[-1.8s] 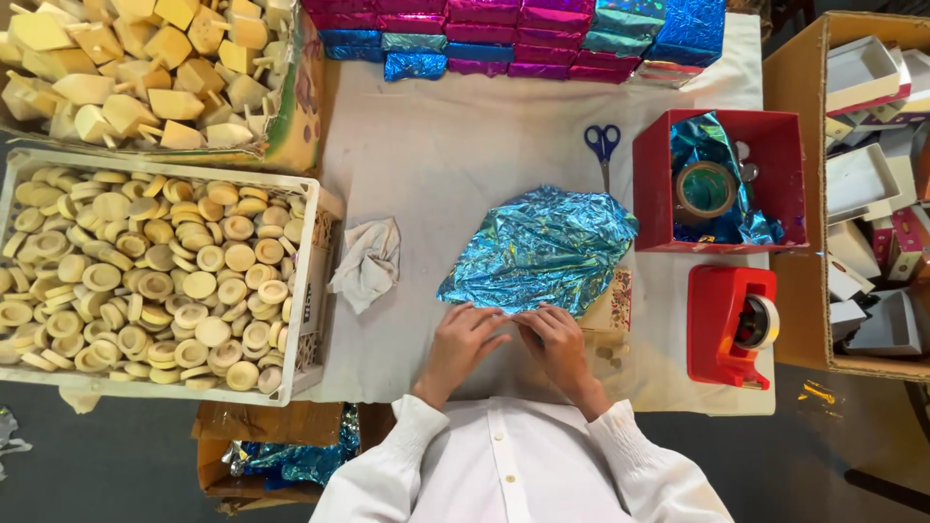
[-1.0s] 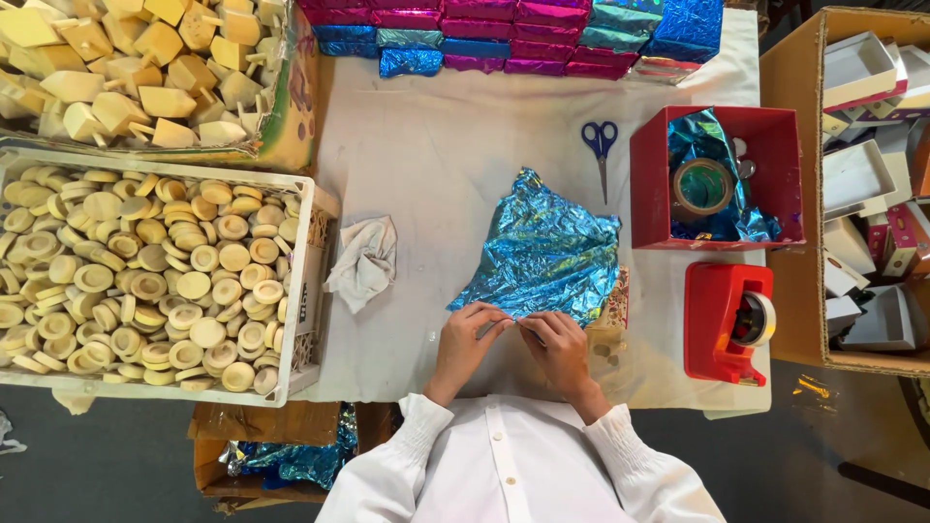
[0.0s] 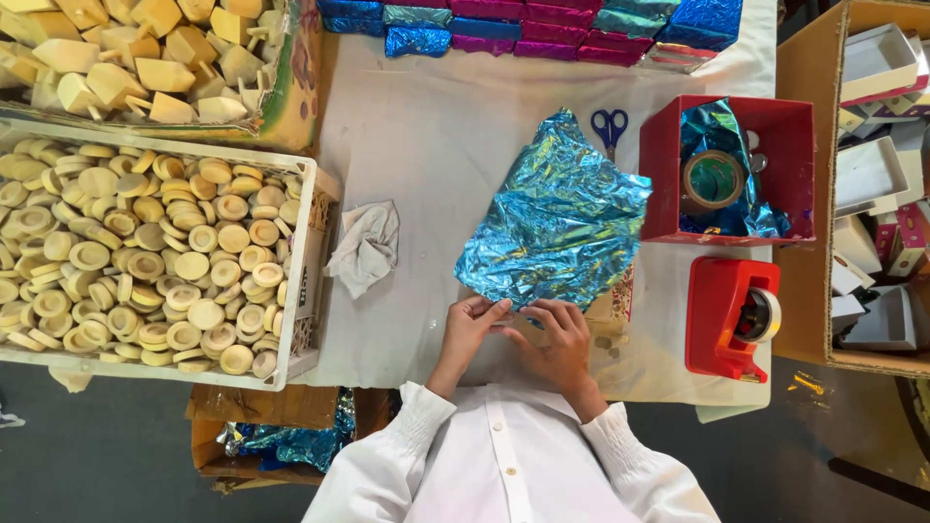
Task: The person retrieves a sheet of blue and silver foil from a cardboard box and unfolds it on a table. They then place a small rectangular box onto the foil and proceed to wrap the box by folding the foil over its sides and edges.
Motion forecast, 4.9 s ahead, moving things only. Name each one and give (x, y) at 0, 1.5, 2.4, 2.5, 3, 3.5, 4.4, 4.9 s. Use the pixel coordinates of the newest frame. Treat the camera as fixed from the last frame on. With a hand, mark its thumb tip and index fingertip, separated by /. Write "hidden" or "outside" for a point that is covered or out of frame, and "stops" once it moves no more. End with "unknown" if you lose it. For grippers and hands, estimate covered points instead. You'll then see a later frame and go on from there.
blue and silver foil sheet: (555, 225) (588, 337) (588, 333) (586, 329) (565, 329) (591, 299) (565, 332) (560, 322)
left hand: (504, 303)/(506, 306) (508, 308)/(508, 304) (504, 304)/(506, 301) (500, 304)/(502, 300) (469, 297)/(472, 294) (432, 289)/(435, 287) (432, 294)/(433, 291) (408, 288)/(409, 284)
right hand: (509, 331)/(523, 310) (523, 323)/(526, 313) (537, 322)/(540, 309) (540, 318)/(540, 308) (592, 329)/(592, 321) (786, 276)/(787, 277) (707, 275)/(703, 278) (744, 305)/(738, 306)

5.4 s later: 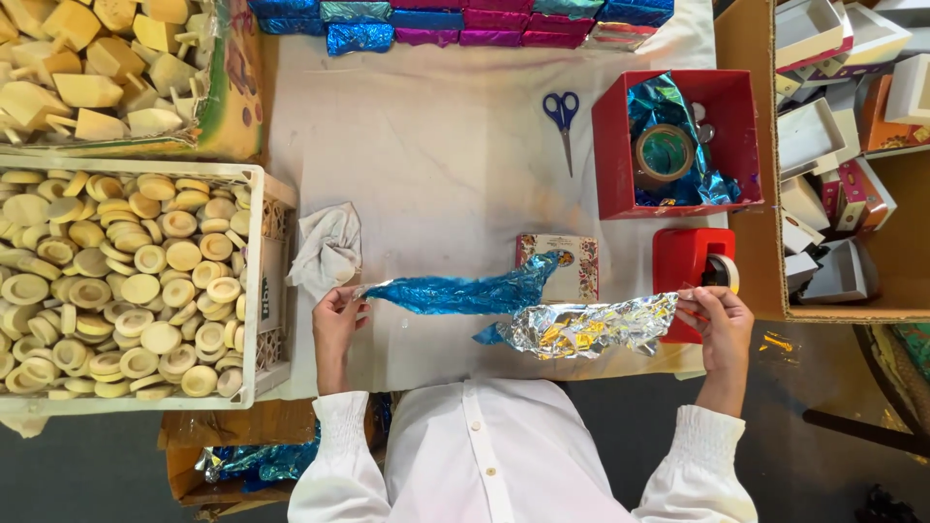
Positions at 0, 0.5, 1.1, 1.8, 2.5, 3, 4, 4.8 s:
blue and silver foil sheet: (519, 308) (515, 327) (479, 349) (475, 326) (437, 405) (362, 433) (305, 416) hidden
crinkled blue and silver foil sheet: (273, 461) (273, 461) (273, 461) (273, 461) (273, 461) (273, 461) (234, 445) (301, 479)
left hand: (360, 292)/(361, 289) (407, 303)/(403, 302) (467, 342)/(461, 327) (479, 359)/(463, 319) (416, 403)/(403, 403) (367, 431)/(356, 418) (245, 467)/(243, 467) (251, 503)/(254, 486)
right hand: (704, 290)/(699, 292) (601, 279)/(598, 281) (476, 325)/(474, 305) (495, 299)/(490, 294) (435, 383)/(417, 371) (374, 431)/(360, 410) (322, 444)/(326, 426) (341, 453)/(317, 439)

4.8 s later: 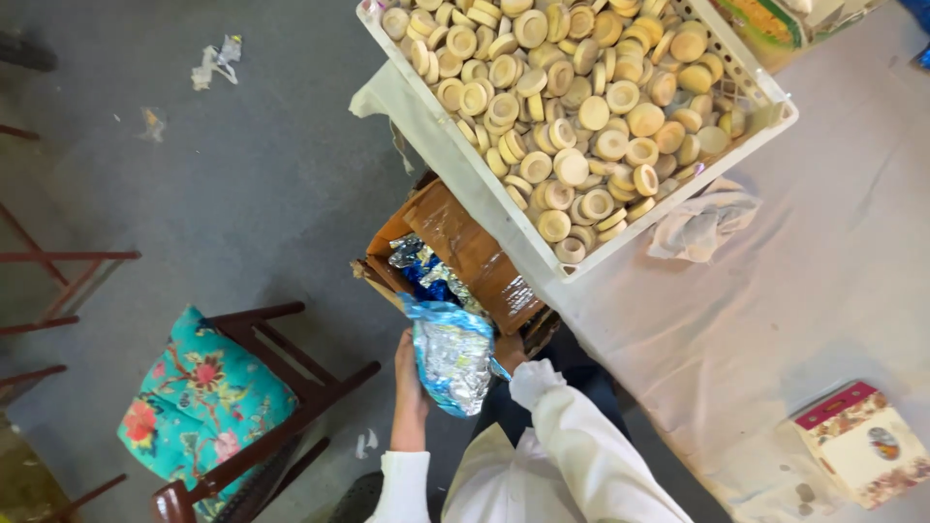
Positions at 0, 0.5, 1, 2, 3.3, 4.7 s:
crinkled blue and silver foil sheet: (453, 356) (513, 358) (692, 410) (812, 512) (865, 431) outside
left hand: (416, 336)/(427, 326) (467, 319)/(474, 308) (684, 425)/(675, 397) (762, 424)/(742, 391) (824, 369)/(818, 306) (806, 383)/(837, 386)
right hand: (475, 362)/(469, 333) (562, 348)/(551, 334) (701, 386)/(695, 383) (802, 466)/(776, 449) (796, 372)/(799, 386) (853, 426)/(882, 418)

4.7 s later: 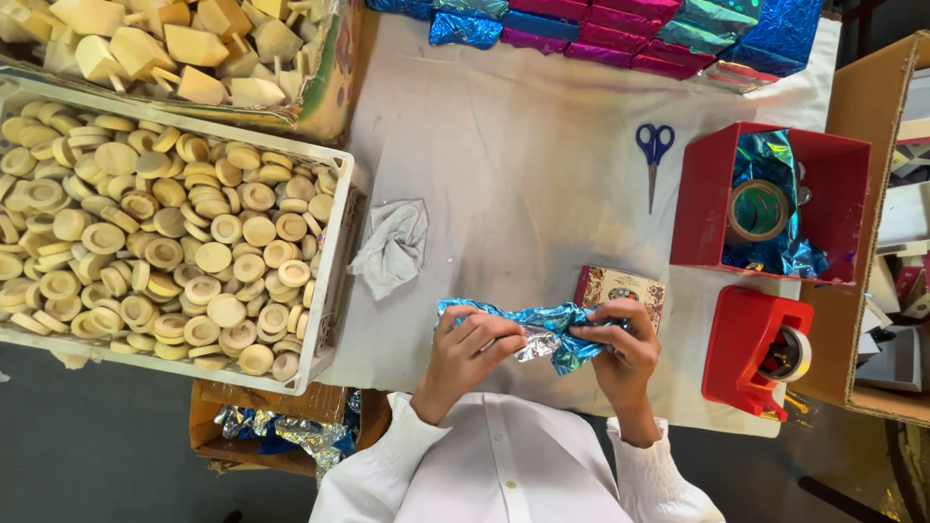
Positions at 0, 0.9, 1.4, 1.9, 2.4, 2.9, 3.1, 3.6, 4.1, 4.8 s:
crinkled blue and silver foil sheet: (533, 331) (572, 336) (564, 338) (556, 339) (564, 331) (553, 332) (564, 324) (578, 322) (564, 318) (567, 319)
left hand: (517, 337)/(520, 336) (555, 350)/(559, 325) (540, 342)/(536, 337) (535, 336)/(538, 332) (530, 336)/(545, 322) (527, 335)/(541, 328) (523, 325)/(529, 315) (535, 317)/(533, 312) (525, 308)/(517, 303) (533, 320)/(526, 299)
right hand: (573, 337)/(576, 324) (575, 343)/(576, 326) (586, 346)/(566, 327) (573, 333)/(561, 312) (568, 338)/(563, 313) (578, 330)/(566, 313) (569, 350)/(590, 324) (552, 326)/(553, 320) (563, 329)/(569, 321) (583, 312)/(591, 297)

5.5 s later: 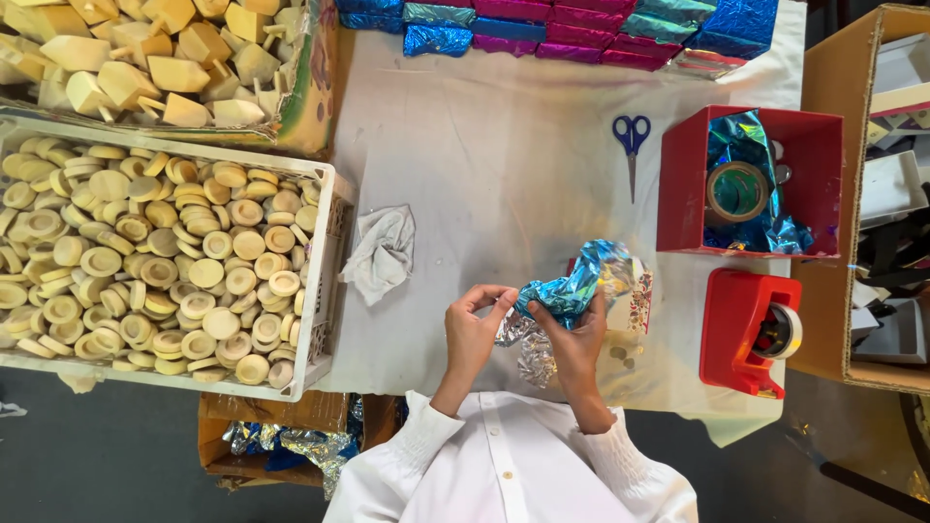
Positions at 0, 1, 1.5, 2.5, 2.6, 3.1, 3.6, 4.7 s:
crinkled blue and silver foil sheet: (562, 301) (559, 311) (578, 286) (539, 310) (530, 307) (526, 300) (513, 310) (492, 302)
left hand: (514, 294)/(511, 293) (439, 282)/(446, 277) (462, 292)/(468, 290) (489, 297)/(492, 295) (495, 300)/(498, 297) (484, 295)/(489, 292) (298, 278)/(289, 277) (465, 276)/(450, 237)
right hand: (532, 305)/(562, 287) (558, 306)/(592, 287) (520, 313)/(571, 280) (489, 331)/(506, 313) (493, 328)/(509, 310) (518, 316)/(519, 311) (525, 307)/(526, 308) (514, 285)/(514, 234)

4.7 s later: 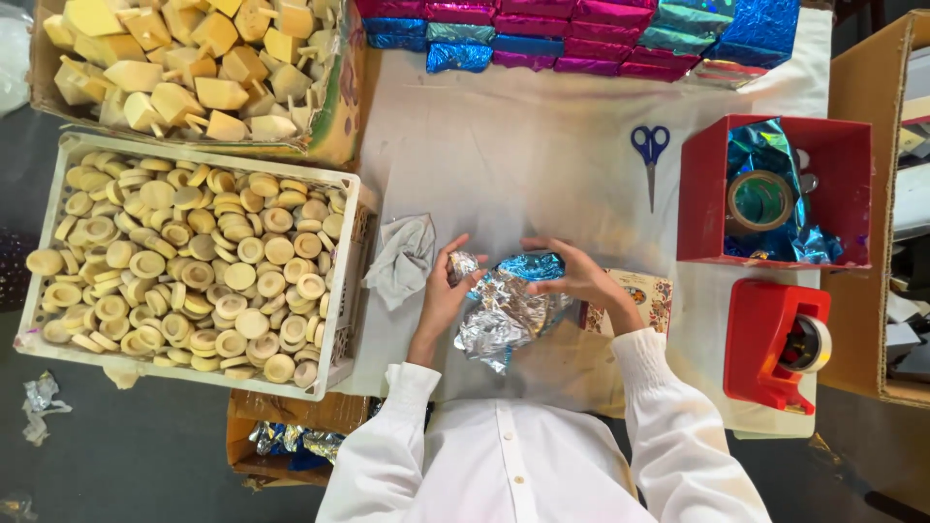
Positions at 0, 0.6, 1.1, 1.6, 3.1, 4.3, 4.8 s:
crinkled blue and silver foil sheet: (509, 302) (523, 256) (524, 260) (516, 256) (514, 245) (516, 260) (515, 269)
left hand: (483, 276)/(469, 239) (532, 284)/(519, 243) (516, 288)/(505, 248) (472, 286)/(440, 273) (472, 290)/(459, 280) (475, 327)/(477, 307) (496, 264)/(477, 227)
right hand: (530, 286)/(531, 237) (580, 230)/(592, 212) (539, 298)/(556, 246) (533, 297)/(547, 235) (510, 293)/(502, 266) (516, 294)/(511, 282) (507, 314)/(537, 254)

